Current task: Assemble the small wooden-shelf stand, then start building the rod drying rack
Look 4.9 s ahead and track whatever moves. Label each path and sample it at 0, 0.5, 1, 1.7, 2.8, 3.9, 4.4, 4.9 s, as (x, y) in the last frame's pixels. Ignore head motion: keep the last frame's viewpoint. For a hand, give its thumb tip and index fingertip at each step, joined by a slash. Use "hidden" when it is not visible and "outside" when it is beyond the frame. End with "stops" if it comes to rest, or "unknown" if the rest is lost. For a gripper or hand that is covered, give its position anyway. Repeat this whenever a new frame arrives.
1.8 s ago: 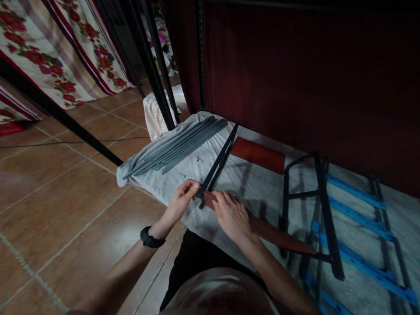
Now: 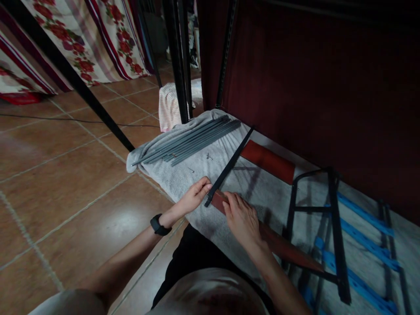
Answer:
left hand: (213, 186)/(210, 192) (212, 186)/(210, 193) (207, 183)/(207, 191) (206, 200)/(209, 202) stops
right hand: (226, 204)/(224, 195) (226, 204)/(224, 195) (228, 205)/(225, 195) (231, 206)/(230, 204) (234, 205)/(233, 201) (232, 206)/(230, 202) stops

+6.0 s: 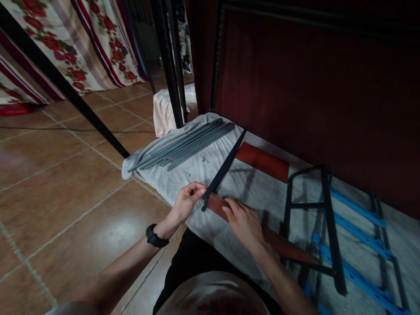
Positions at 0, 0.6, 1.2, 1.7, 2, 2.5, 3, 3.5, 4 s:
black metal stand with wooden shelves: (270, 207) (264, 192) (272, 195) (263, 192) (262, 193) (260, 192) (256, 191) stops
left hand: (207, 191)/(208, 191) (207, 190)/(206, 187) (213, 184)/(211, 173) (273, 243)/(286, 233) (296, 252)/(324, 251) (301, 254)/(329, 264) (300, 254)/(328, 265) (303, 254)/(324, 264) (305, 254)/(324, 263)
right hand: (227, 208)/(224, 204) (228, 209)/(226, 198) (370, 282)/(370, 266) (332, 265)/(317, 250) (319, 266)/(304, 252) (299, 262)/(290, 252) (294, 259)/(290, 258) (290, 256)/(288, 256) (288, 254)/(285, 251)

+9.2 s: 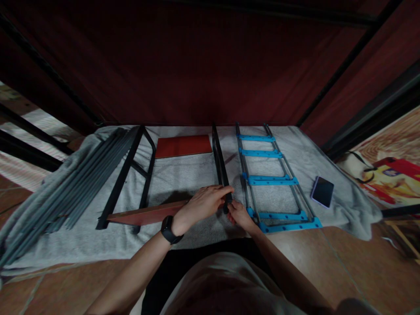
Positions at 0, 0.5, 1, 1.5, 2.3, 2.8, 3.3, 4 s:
black metal stand with wooden shelves: (176, 180) (175, 180) (175, 180) (176, 180) (173, 178) (190, 184) (184, 183) (168, 179)
small metal screw: hidden hidden hidden hidden hidden (96, 220) (133, 221) (216, 223)
left hand: (223, 201)/(234, 194) (222, 202)/(234, 194) (224, 203)/(235, 195) (223, 203)/(235, 194) (203, 205)/(215, 188) (90, 228)/(95, 223) (95, 223)/(100, 223) (207, 231)/(214, 229)
right hand: (227, 204)/(226, 209) (227, 205)/(226, 210) (231, 207)/(227, 208) (230, 208)/(226, 206) (233, 205)/(230, 196) (231, 206)/(229, 207) unknown

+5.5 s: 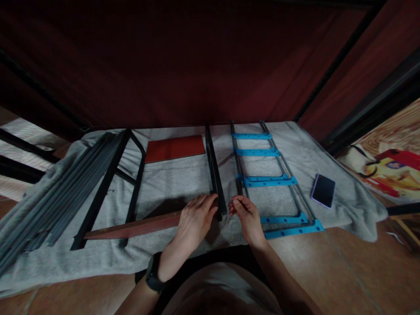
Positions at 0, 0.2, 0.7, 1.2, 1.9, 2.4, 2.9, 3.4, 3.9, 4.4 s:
black metal stand with wooden shelves: (165, 188) (165, 188) (167, 187) (171, 187) (174, 188) (173, 187) (169, 187) (167, 185) (164, 186) (161, 184)
small metal screw: (229, 208) (228, 207) (228, 202) (231, 200) (230, 200) (226, 201) (226, 202) (224, 203) (224, 204) hidden
right hand: (235, 201)/(232, 201) (233, 200)/(231, 200) (234, 200)/(230, 201) (236, 199)/(231, 200) (234, 198)/(230, 198) (228, 200)/(224, 200) (228, 200)/(224, 201) (227, 201)/(221, 201) (229, 203)/(222, 204) (227, 198)/(226, 212)

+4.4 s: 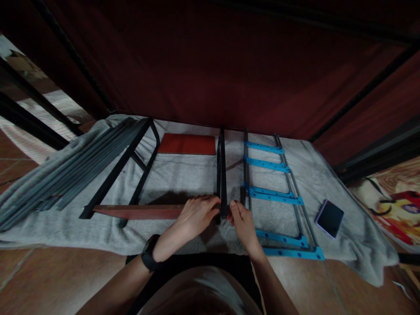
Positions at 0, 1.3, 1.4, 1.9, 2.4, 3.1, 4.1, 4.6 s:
left hand: (217, 210)/(222, 207) (219, 213)/(226, 199) (221, 218)/(229, 197) (226, 220)/(231, 198) (226, 221)/(233, 199) (216, 211)/(223, 204) stops
right hand: (232, 203)/(228, 216) (232, 202)/(229, 218) (232, 201)/(228, 218) (233, 207)/(229, 207) (231, 205)/(229, 214) (231, 206)/(227, 209) (231, 203)/(227, 214) (230, 203)/(227, 214)

